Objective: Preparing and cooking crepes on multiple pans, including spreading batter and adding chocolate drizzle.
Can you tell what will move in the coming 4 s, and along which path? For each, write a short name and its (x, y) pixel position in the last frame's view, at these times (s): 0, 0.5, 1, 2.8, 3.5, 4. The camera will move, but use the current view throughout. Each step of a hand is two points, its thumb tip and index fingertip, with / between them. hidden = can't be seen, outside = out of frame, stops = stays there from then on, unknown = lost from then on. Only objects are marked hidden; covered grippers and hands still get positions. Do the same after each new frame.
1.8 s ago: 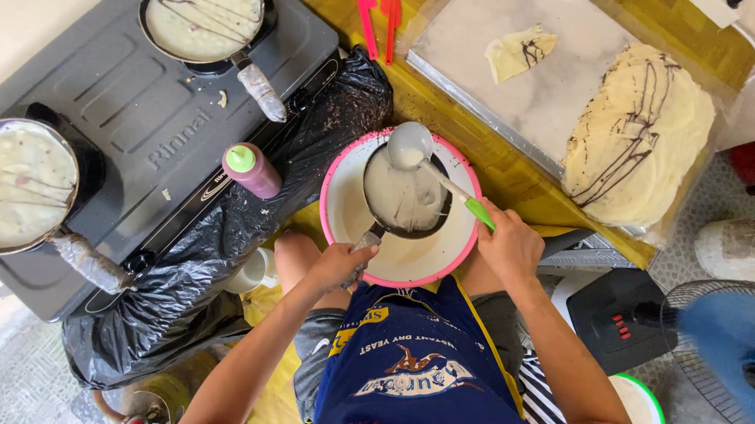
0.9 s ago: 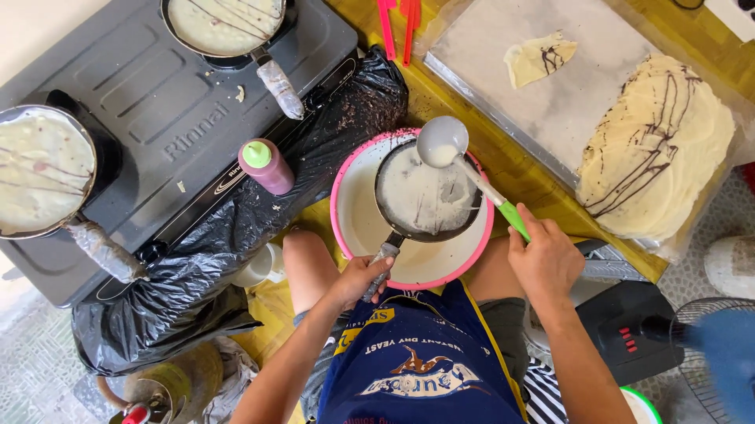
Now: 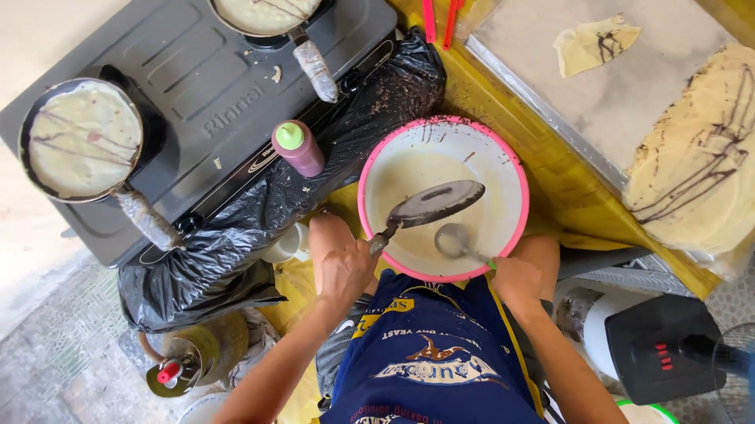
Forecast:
small frying pan with wrapped handle: (435, 204) (431, 191) (391, 161) (94, 137) stops
small frying pan with wrapped handle: (83, 139) (83, 139) (72, 123) outside (188, 197) (344, 205)
chocolate squeeze bottle with green cap: (298, 148) (298, 148) (298, 148) (298, 148) (298, 148) (416, 233)
left hand: (376, 247)/(359, 251) (378, 252)/(378, 252) (329, 228)/(329, 243) unknown
right hand: (494, 270)/(493, 264) (372, 256)/(373, 240) (87, 195)/(104, 206) outside (318, 188)/(334, 151) (386, 253)/(396, 203)

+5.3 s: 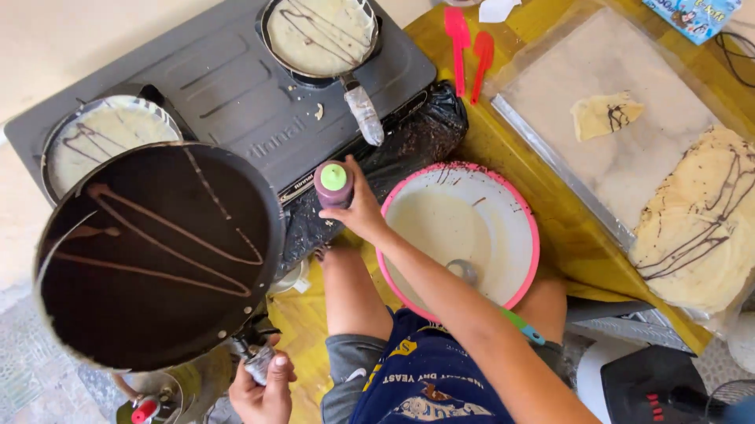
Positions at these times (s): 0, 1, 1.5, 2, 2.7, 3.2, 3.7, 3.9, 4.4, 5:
small frying pan with wrapped handle: (159, 256) (410, 233) (444, 232) (439, 209) (495, 207) (513, 236) (488, 229) (457, 218) (459, 237) (448, 211)
metal ladle with green handle: (495, 306) (467, 273) (521, 268) (532, 226) (532, 239) (564, 231) (580, 236) (529, 277) (495, 289) (505, 293)
left hand: (282, 355)/(277, 343) (378, 321)/(359, 333) (409, 282)/(397, 306) (409, 269)/(406, 292) (461, 264)/(460, 288) (465, 293)/(452, 309) (445, 288)/(429, 298) (413, 281)/(392, 284) (408, 290)/(396, 297) (429, 275)/(428, 292)
right hand: (326, 216)/(351, 166) (508, 301)/(502, 282) (591, 315)/(578, 285) (603, 279)/(586, 255) (604, 294)/(588, 272) (604, 294)/(607, 271) (614, 295)/(622, 273) (567, 313)/(562, 295) (531, 311)/(523, 308) (356, 87)/(343, 99)

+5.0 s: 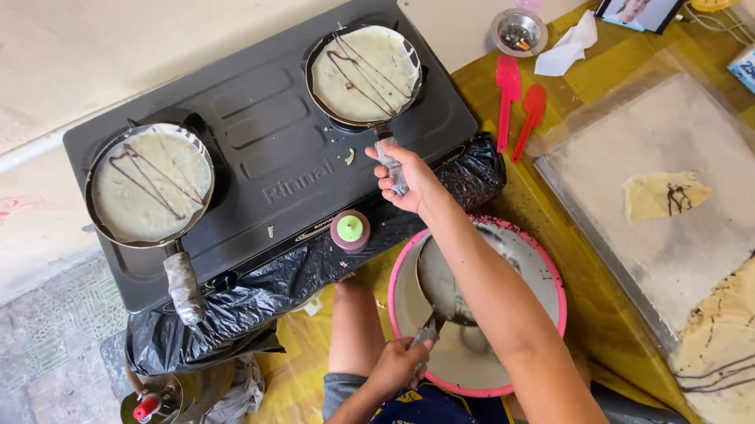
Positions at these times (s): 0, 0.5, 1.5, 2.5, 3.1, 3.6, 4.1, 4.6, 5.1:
small frying pan with wrapped handle: (460, 277) (363, 74) (360, 98) stops
small frying pan with wrapped handle: (363, 74) (618, 154) outside (222, 271) (489, 344) (506, 346) (477, 324) (224, 238) (428, 285)
metal ladle with green handle: (481, 344) (481, 344) (481, 344) (481, 344) (481, 344) (481, 344) (481, 344) (496, 351) (507, 357)
chocolate squeeze bottle with green cap: (350, 231) (350, 231) (350, 231) (345, 229) (545, 365) outside (558, 386) (377, 238) (351, 232)
left hand: (429, 341)/(425, 358) (389, 144)/(399, 163) (454, 309)/(464, 333) (284, 393)/(281, 399) (438, 414)/(427, 409) (454, 415)/(434, 419) (435, 400)/(420, 404) (302, 363)/(292, 369) (378, 396)/(364, 390)
right hand: (382, 143)/(368, 150) (636, 293)/(604, 257) outside (323, 255)/(363, 210) (521, 395)/(540, 345) outside/(573, 382) (523, 384)/(540, 338) (359, 261)/(389, 219) (520, 367)/(534, 356)

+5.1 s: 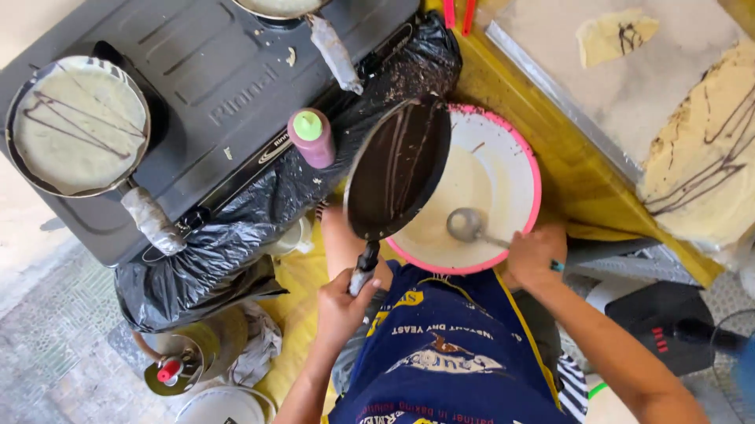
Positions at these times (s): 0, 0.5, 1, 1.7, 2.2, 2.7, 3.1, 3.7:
small frying pan with wrapped handle: (398, 167) (408, 178) (425, 178) (428, 156) (470, 122) (498, 188) (510, 181) (476, 180)
metal ladle with green handle: (493, 239) (472, 225) (514, 215) (524, 157) (525, 182) (540, 178) (566, 175) (501, 236)
left hand: (375, 283)/(362, 283) (380, 259)/(357, 272) (389, 234)/(368, 249) (395, 225)/(400, 247) (445, 215)/(445, 233) (454, 247)/(439, 258) (454, 257)/(445, 269) (407, 247)/(390, 252)
right hand: (505, 241)/(516, 229) (507, 242)/(507, 230) (571, 244)/(567, 218) (584, 210)/(578, 187) (602, 238)/(591, 218) (576, 233)/(586, 212) (604, 239)/(617, 219) (532, 256)/(527, 247)

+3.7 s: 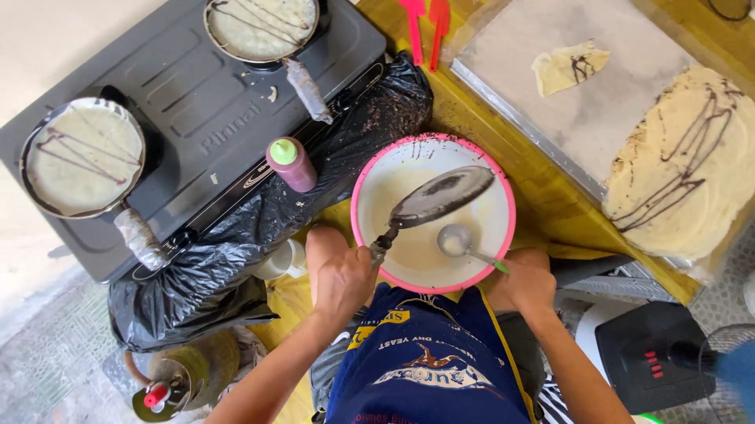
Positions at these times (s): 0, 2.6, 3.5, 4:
small frying pan with wrapped handle: (84, 158) (729, 126) (156, 245) (344, 218)
small frying pan with wrapped handle: (441, 197) hidden (80, 155) (80, 155)
chocolate squeeze bottle with green cap: (291, 164) (291, 164) (293, 169) (431, 240)
right hand: (506, 270)/(502, 263) (701, 229)/(748, 202) (289, 206)/(319, 149) (398, 246)/(411, 203)

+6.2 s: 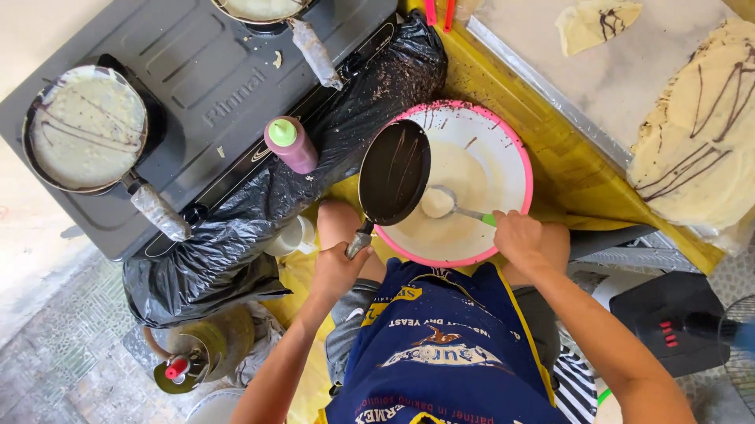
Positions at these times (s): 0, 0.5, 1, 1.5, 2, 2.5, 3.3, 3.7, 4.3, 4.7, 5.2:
small frying pan with wrapped handle: (394, 173) (416, 163) (400, 140) (419, 120) (466, 176) (481, 168) (481, 156) (489, 171) (453, 154) (459, 165) (424, 153)
metal ladle with green handle: (464, 211) (498, 193) (484, 143) (490, 144) (512, 163) (555, 165) (565, 179) (546, 147) (551, 164) (484, 226) (466, 216)
left hand: (372, 249)/(349, 264) (379, 226)/(360, 234) (379, 199)/(376, 221) (412, 212)/(415, 223) (436, 210)/(424, 231) (431, 242)/(419, 252) (436, 235)/(427, 248) (438, 242)/(429, 255) (414, 228)/(397, 236) (388, 221)/(369, 221) (386, 220)/(368, 227)
right hand: (502, 229)/(498, 214) (559, 227)/(558, 211) (556, 190)/(542, 167) (575, 197)/(555, 178) (563, 215)/(562, 192) (602, 231)/(609, 206) (642, 246)/(624, 230) (594, 207)/(599, 192) (585, 225)/(596, 206) (514, 250)/(506, 237) (474, 188)/(474, 170)

